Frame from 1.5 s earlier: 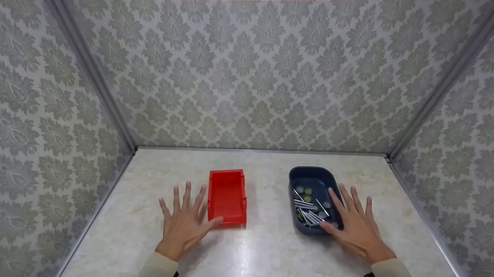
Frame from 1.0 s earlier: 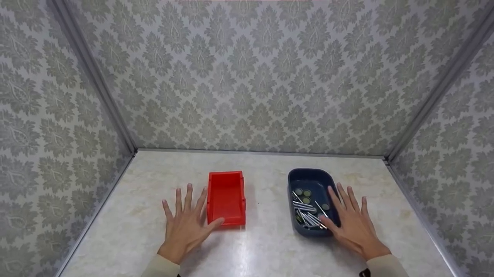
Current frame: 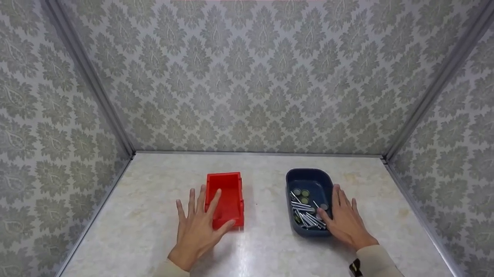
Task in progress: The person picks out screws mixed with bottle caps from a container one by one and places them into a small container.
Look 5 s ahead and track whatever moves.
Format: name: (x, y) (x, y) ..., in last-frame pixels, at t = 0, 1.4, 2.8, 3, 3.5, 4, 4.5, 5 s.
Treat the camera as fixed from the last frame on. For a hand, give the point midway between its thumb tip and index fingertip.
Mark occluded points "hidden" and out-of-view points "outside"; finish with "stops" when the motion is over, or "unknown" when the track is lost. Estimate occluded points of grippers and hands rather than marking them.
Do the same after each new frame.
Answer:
left hand: (222, 204) (264, 210) (298, 202) (302, 200) (303, 199) (303, 200) (300, 198) (299, 200)

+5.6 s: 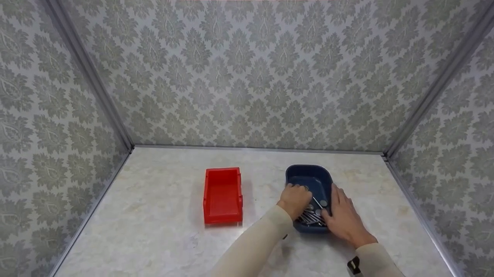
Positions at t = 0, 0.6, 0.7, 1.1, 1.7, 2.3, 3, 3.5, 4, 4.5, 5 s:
silver screw: hidden hidden (311, 197) (307, 191) (279, 185) (247, 181) (223, 183) (225, 193) (228, 197) (234, 198) (234, 198)
left hand: (301, 198) (304, 195) (304, 194) (300, 191) (277, 183) (249, 177) (221, 181) (224, 188) (225, 187) (231, 179) (250, 178)

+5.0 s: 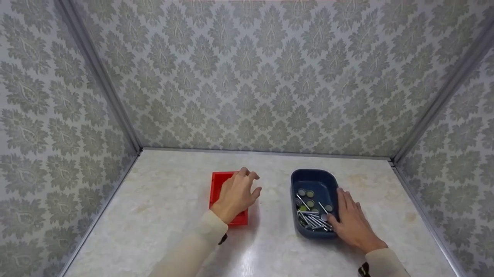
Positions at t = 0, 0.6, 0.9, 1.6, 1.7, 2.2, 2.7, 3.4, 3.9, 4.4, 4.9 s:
left hand: (255, 182) (276, 191) (288, 197) (308, 206) (309, 206) (313, 211) stops

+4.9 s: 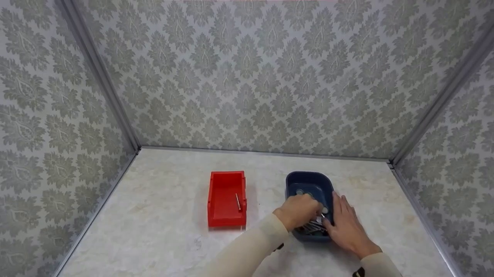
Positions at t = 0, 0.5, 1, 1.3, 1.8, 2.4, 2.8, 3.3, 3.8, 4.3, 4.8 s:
silver screw: hidden hidden (295, 200) (282, 194) (257, 192) (240, 189) (232, 194) (227, 197) (228, 198) stops
left hand: (313, 213) (308, 206) (295, 199) (284, 195) (263, 185) (242, 181) (233, 183) (228, 187) stops

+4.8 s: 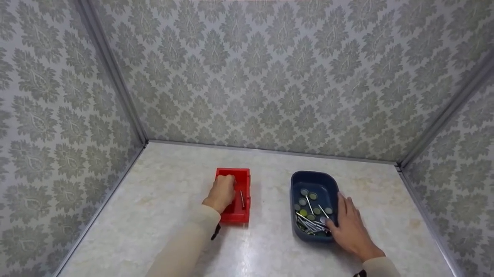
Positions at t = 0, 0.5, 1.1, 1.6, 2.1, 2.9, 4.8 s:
left hand: (231, 185) (236, 179) (260, 174) (272, 177) (287, 185) (308, 202) (310, 202)

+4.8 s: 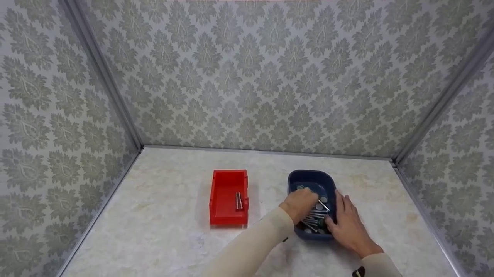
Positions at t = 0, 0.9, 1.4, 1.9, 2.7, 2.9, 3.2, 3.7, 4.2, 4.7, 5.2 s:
silver screw: hidden (312, 200) (300, 194) (278, 187) (240, 186) (236, 187) (233, 190) (233, 194) (235, 201) (234, 203) hidden
left hand: (308, 201) (308, 197) (298, 192) (278, 187) (239, 183) (234, 183) (231, 186) (232, 189) (230, 190) (232, 184) (244, 181)

